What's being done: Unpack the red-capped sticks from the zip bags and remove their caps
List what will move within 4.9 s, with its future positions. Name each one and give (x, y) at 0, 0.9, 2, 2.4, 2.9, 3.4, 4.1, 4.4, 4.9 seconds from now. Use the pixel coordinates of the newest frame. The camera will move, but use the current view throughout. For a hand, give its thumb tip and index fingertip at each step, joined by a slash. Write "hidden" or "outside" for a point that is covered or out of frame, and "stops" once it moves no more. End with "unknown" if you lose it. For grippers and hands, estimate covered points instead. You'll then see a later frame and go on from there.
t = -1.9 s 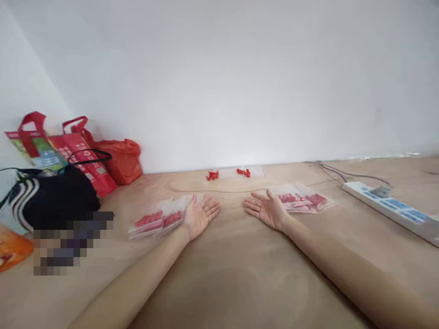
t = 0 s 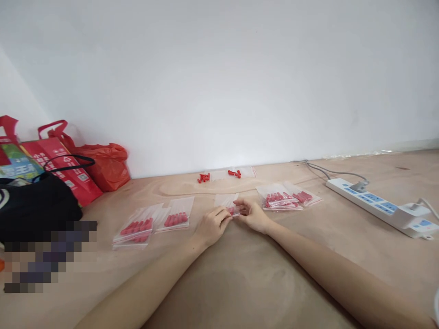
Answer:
left hand: (230, 217)/(231, 219) (221, 222)/(222, 224) (222, 221)/(226, 222) (224, 221)/(225, 222) (223, 221)/(225, 223) (224, 221)/(226, 223) (221, 222)/(226, 208) (223, 225)/(224, 210) (225, 225)/(224, 214)
right hand: (233, 218)/(232, 204) (226, 222)/(223, 219) (230, 217)/(229, 220) (231, 220)/(230, 222) (227, 219)/(227, 220) (226, 218)/(228, 220) (237, 221)/(228, 227) (238, 216)/(240, 213) (231, 219)/(231, 218)

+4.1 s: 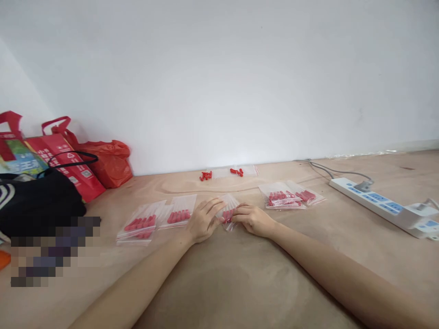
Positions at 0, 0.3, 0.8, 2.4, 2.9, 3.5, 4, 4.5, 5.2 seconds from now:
left hand: (223, 219)/(228, 205) (225, 222)/(226, 207) (227, 223)/(226, 212) (219, 222)/(218, 214) (221, 221)/(215, 225) (222, 223)/(224, 224) stops
right hand: (239, 219)/(229, 224) (240, 214)/(242, 211) (233, 216)/(233, 216) unknown

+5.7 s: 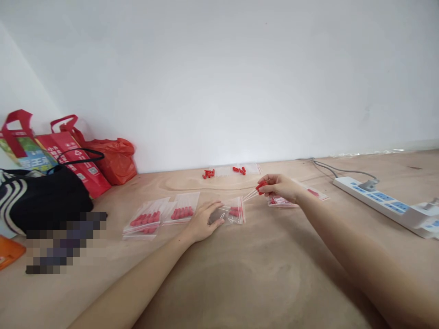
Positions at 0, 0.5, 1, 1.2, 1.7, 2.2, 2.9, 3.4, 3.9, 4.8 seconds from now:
bunch of three red-capped sticks: (257, 189) (256, 194) (251, 200) (248, 201) stops
pair of red-capped sticks: (233, 212) (232, 212) (233, 212) (233, 212) (233, 212) (233, 212) (238, 207) (259, 184) (252, 190) (253, 197)
left hand: (222, 220)/(224, 206) (222, 219)/(227, 210) (222, 219)/(226, 210) (222, 219)/(226, 210) (222, 220)/(226, 211) (222, 220)/(227, 210) (221, 220)/(225, 203) (216, 224)/(233, 215) (221, 218)/(228, 209) (217, 209)/(220, 203)
right hand: (259, 192)/(260, 186) (257, 197)/(250, 198) (253, 207)/(248, 201) (252, 209)/(248, 205) (255, 202)/(255, 203) (241, 216)/(240, 214) (242, 212)/(240, 208) (263, 179)/(265, 177) (258, 192)/(251, 191) (257, 195)/(253, 196)

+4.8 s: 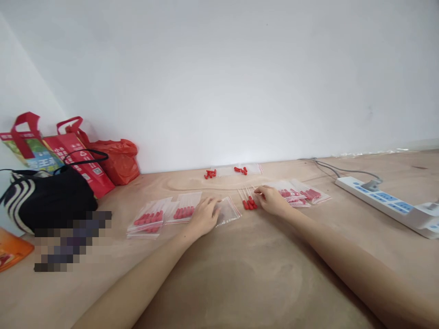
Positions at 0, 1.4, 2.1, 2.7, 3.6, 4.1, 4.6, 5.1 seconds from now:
clear zip bag: (226, 212) hidden (155, 211) stops
clear zip bag: (185, 208) (185, 208) (197, 200) (219, 202) (221, 204) (218, 203) (217, 203) (223, 212)
right hand: (259, 195)/(255, 196) (249, 207)/(245, 206) (248, 210)/(244, 209) (237, 212)/(236, 214) (237, 212)/(237, 214) (232, 214)/(230, 216) (230, 216)/(230, 219) (236, 219)/(234, 225)

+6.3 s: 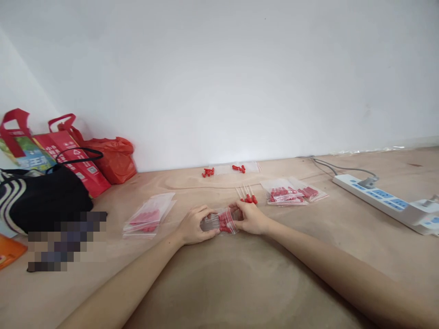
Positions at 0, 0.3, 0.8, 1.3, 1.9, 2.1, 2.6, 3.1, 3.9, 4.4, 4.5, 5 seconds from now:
bunch of four red-capped sticks: (222, 218) (222, 220) (222, 220) (233, 210) (249, 190) (252, 186) (241, 185) (232, 196) (229, 200) (228, 200) (228, 200) (233, 199)
left hand: (218, 231)/(218, 216) (217, 232)/(220, 218) (216, 231)/(220, 217) (217, 229)/(218, 219) (217, 229)/(218, 219) (216, 230)/(218, 219) (220, 201)/(220, 198) (231, 191)/(233, 194) (233, 198)/(223, 193) (229, 197)/(223, 192) (231, 197)/(225, 192) (223, 196)/(223, 195)
right hand: (230, 225)/(228, 212) (230, 227)/(227, 218) (230, 227)/(228, 223) (235, 217)/(236, 211) (253, 187)/(255, 183) (255, 182)/(257, 177) (242, 186)/(242, 180) (232, 204)/(231, 191) (239, 201)/(243, 202) (238, 204)/(243, 208) (237, 205)/(242, 208) (239, 216)/(241, 217)

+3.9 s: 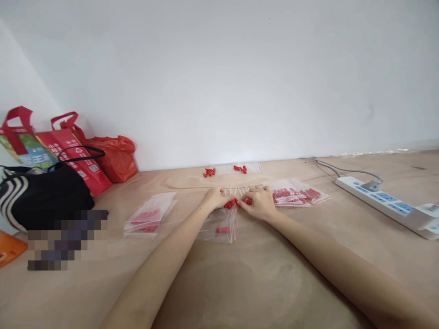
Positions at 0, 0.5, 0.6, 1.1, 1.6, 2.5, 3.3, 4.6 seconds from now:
single red-capped stick: (220, 230) (220, 230) (220, 230) (220, 230) (221, 232) (225, 199) (221, 199) (230, 198)
left hand: (234, 199)/(224, 193) (231, 198)/(224, 192) (232, 198)/(226, 192) (225, 196)/(224, 195) (219, 235)/(224, 220) (218, 236)/(223, 219) (223, 198)/(222, 195) (216, 220)/(220, 209)
right hand: (240, 201)/(245, 203) (239, 204)/(244, 209) (238, 205)/(244, 208) (241, 217)/(242, 218) (227, 232)/(229, 229) (245, 201)/(246, 205) (244, 203)/(243, 202) (229, 238)/(220, 222)

